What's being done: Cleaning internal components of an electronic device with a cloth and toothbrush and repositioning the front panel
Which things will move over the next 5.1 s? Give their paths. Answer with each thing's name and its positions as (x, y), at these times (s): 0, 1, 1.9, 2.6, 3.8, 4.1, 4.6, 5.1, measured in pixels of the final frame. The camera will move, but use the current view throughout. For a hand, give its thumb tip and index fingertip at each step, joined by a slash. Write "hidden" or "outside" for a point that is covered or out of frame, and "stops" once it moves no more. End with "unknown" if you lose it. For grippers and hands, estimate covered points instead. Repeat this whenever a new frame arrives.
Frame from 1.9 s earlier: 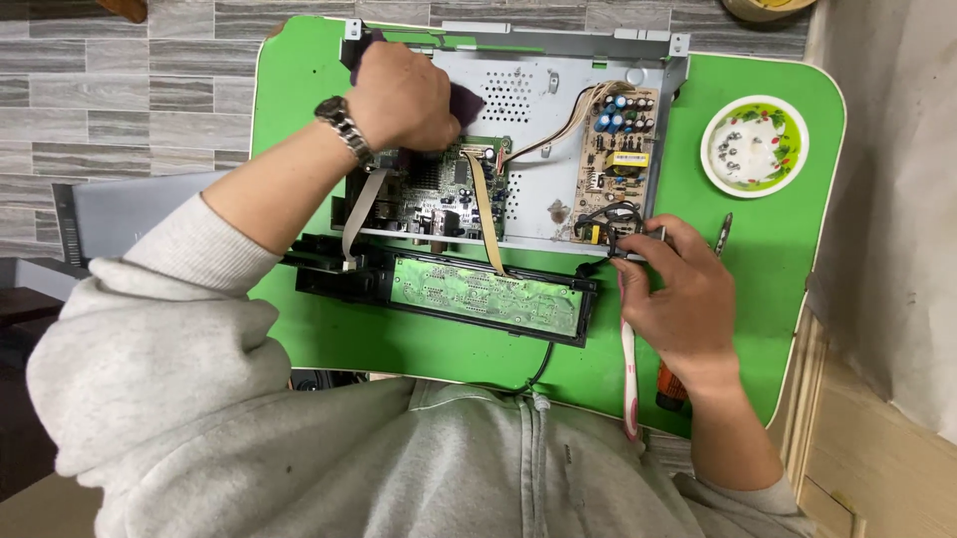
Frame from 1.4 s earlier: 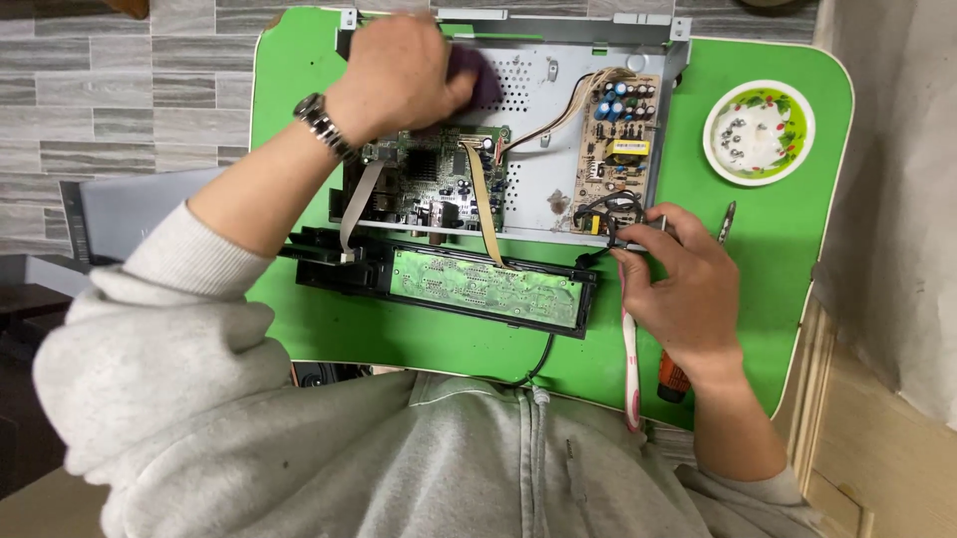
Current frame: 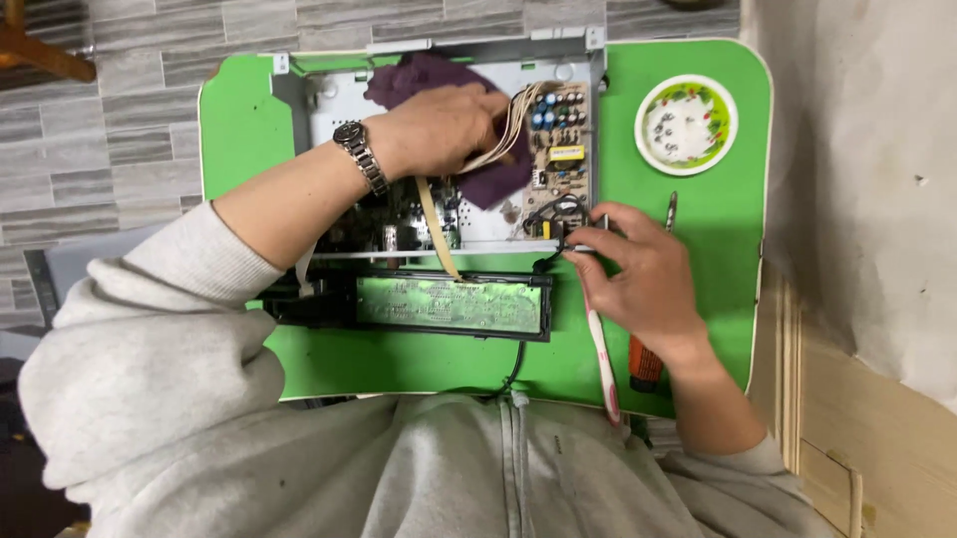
purple cloth: (464, 120) (520, 50) (796, 284) (714, 429) hidden hidden hidden hidden
pink and white toothbrush: (598, 336) (598, 336) (598, 336) (598, 336) (598, 336) (602, 371) (702, 415) (581, 365)
left hand: (503, 170)/(486, 160) (493, 19)/(479, 25) (779, 272)/(827, 229) (341, 367)/(359, 340) (184, 330)/(230, 308) (181, 336)/(227, 309) (285, 373)/(295, 350) (435, 341)/(406, 314)
right hand: (568, 255)/(571, 239) (569, 252)/(571, 240) (764, 340)/(902, 322) (745, 378)/(747, 374) (620, 360)/(578, 353) (600, 367)/(601, 371) (681, 427)/(693, 412) (653, 379)/(592, 383)

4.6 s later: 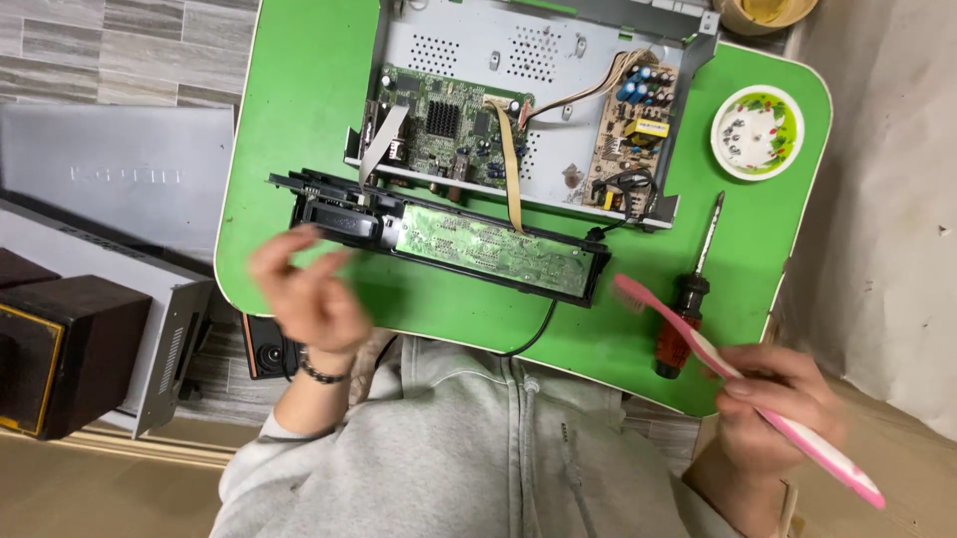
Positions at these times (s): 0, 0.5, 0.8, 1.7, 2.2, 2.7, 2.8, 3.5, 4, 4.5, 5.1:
pink and white toothbrush: (743, 389) (624, 329) (599, 319) (549, 331) (365, 305) (475, 317) (493, 333) (513, 311) (360, 297) (321, 300) (302, 296)
left hand: (330, 272)/(347, 250) (473, 282)/(456, 245) (469, 274)/(458, 245) (460, 299)/(438, 278) (363, 318)/(411, 297) (467, 330)/(490, 325) (476, 356)/(500, 337) (484, 333)/(523, 305) (360, 332)/(380, 292) (296, 315)/(330, 278) (290, 299)/(338, 266)
right hand: (724, 396)/(732, 386) (702, 350)/(628, 348) (644, 326)/(607, 343) (574, 358)/(554, 355) (534, 346)/(545, 345) (620, 281)/(639, 247) (610, 281)/(632, 241) (562, 310)/(607, 241) (555, 298)/(592, 240) (560, 289)/(592, 245) (563, 293)/(594, 250)

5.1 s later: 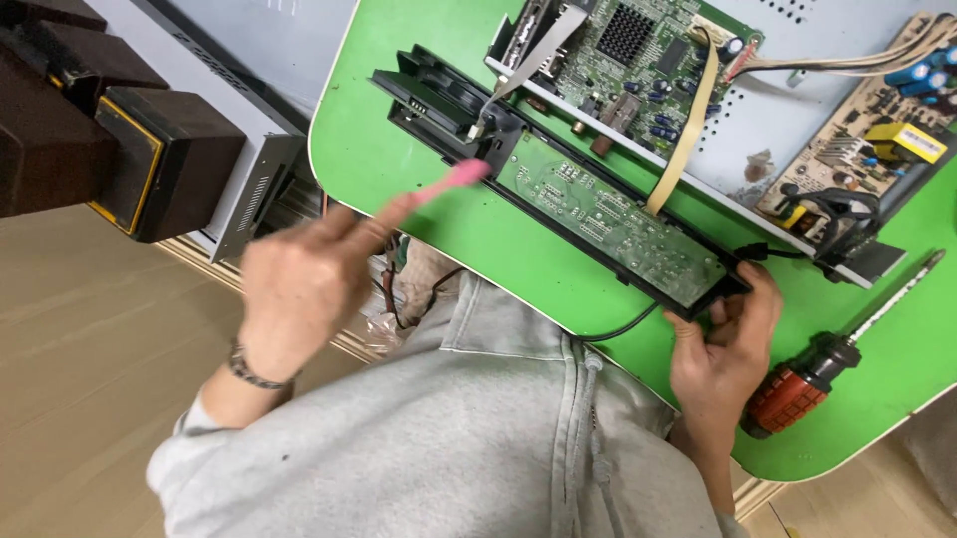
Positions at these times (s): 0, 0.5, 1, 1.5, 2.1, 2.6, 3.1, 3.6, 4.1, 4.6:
pink and white toothbrush: (392, 212) (470, 237) (619, 258) (608, 276) (592, 268) (592, 264) (579, 254) (380, 182) (323, 155) (275, 119)
black front panel with green circuit board: (561, 193) (563, 191) (582, 189) (567, 183) (566, 183) (571, 182) (568, 187) (548, 182) (548, 187) (542, 189)
left hand: (379, 213)/(441, 197) (429, 214)/(507, 226) (572, 214)/(647, 253) (594, 274)/(643, 271) (573, 258)/(627, 263) (572, 252)/(627, 259) (563, 236)/(610, 244) (381, 183)/(427, 166) (279, 145)/(338, 129) (245, 108)/(308, 105)
right hand: (674, 302)/(738, 270) (675, 306)/(734, 271) (683, 306)/(725, 270) (664, 308)/(712, 267) (671, 308)/(706, 263) (684, 308)/(716, 261) (675, 305)/(720, 262) stops

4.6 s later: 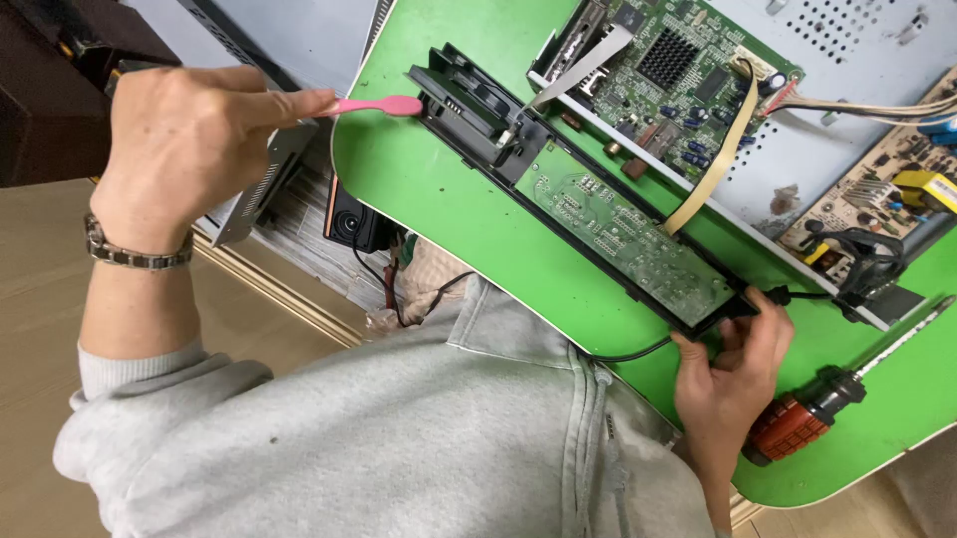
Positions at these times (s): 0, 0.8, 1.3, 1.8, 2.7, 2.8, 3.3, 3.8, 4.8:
pink and white toothbrush: (307, 109) (328, 141) (359, 188) (350, 217) (541, 258) (519, 220) (577, 266) (618, 282) (347, 58)
left hand: (277, 96)/(342, 98) (310, 136)/(339, 113) (324, 209)/(363, 161) (292, 222)/(405, 176) (501, 261)/(543, 246) (474, 262)/(523, 225) (530, 301)/(587, 275) (567, 310)/(636, 295) (398, 102)/(404, 64)
right hand: (681, 322)/(745, 292) (686, 328)/(752, 293) (692, 330)/(755, 294) (687, 330)/(750, 296) (686, 330)/(751, 293) (686, 326)/(751, 293) (679, 322)/(758, 285) (687, 323)/(768, 285) (677, 326)/(762, 280)

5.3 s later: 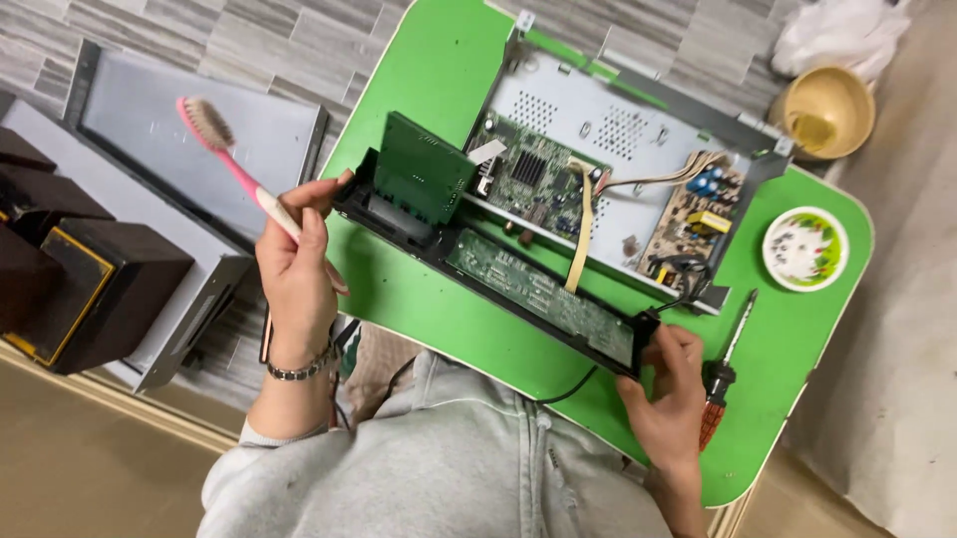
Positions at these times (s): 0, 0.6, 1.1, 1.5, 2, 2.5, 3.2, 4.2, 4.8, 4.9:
pink and white toothbrush: (262, 196) (279, 200) (264, 273) (271, 247) (299, 254) (273, 242) (262, 290) (287, 248) (304, 245) (313, 239)
black front panel with green circuit board: (496, 278) (554, 238) (551, 260) (538, 252) (543, 250) (538, 240) (541, 264) (537, 277) (547, 279) (554, 276)
left hand: (312, 210)/(328, 187) (347, 224)/(351, 153) (325, 275)/(340, 220) (340, 250)/(330, 195) (352, 237)/(346, 191) (340, 242)/(327, 199) (333, 260)/(329, 236) (345, 241)/(343, 229) (362, 237)/(365, 223) (365, 233)/(370, 220)
right hand: (626, 375)/(648, 319) (745, 317)/(682, 296) (753, 316)/(681, 315) (713, 323)/(673, 335) (711, 318)/(681, 335) (720, 305)/(683, 321) (751, 332)/(697, 304) (725, 354)/(695, 296) (679, 332)/(688, 299) (697, 343)/(692, 299)

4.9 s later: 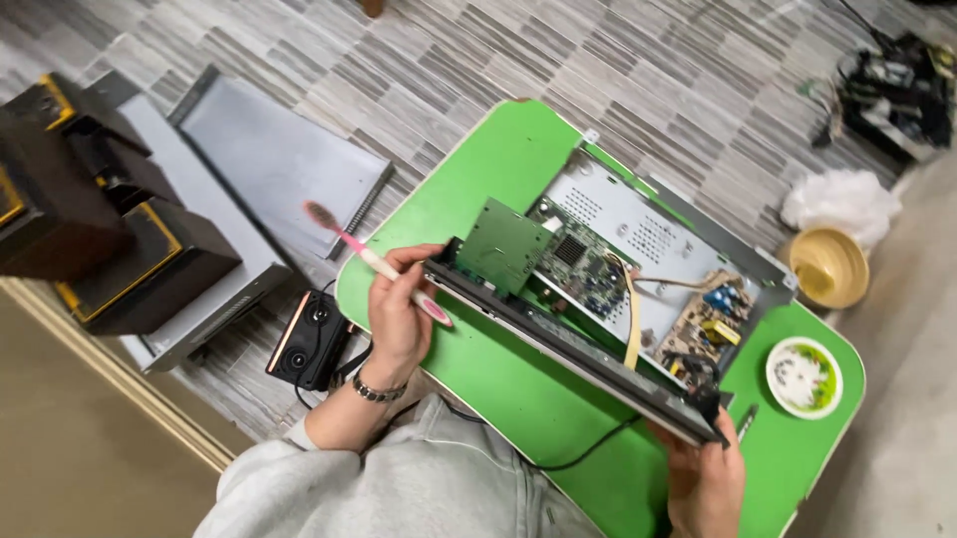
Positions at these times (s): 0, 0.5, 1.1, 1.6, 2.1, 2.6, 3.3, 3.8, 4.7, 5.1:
pink and white toothbrush: (377, 263) (392, 264) (389, 270) (391, 267) (397, 260) (400, 259) (399, 251) stops
black front panel with green circuit board: (576, 344) (567, 352) (561, 349) (558, 346) stops
left hand: (420, 268)/(428, 259) (428, 273)/(441, 258) (425, 273)/(435, 262) (428, 274)/(434, 259) (433, 273)/(438, 253) (434, 277)/(438, 253) (435, 269)/(440, 244) (436, 260)/(444, 238) (434, 263)/(438, 244) (433, 261)/(439, 244)
right hand: (695, 435)/(693, 396) (711, 437)/(695, 402) (693, 445)/(690, 397) (686, 449)/(689, 397) (675, 450)/(687, 401) (672, 452)/(688, 402) (667, 449)/(683, 398) (668, 448)/(682, 396) (663, 450)/(682, 399) (648, 446)/(685, 402)

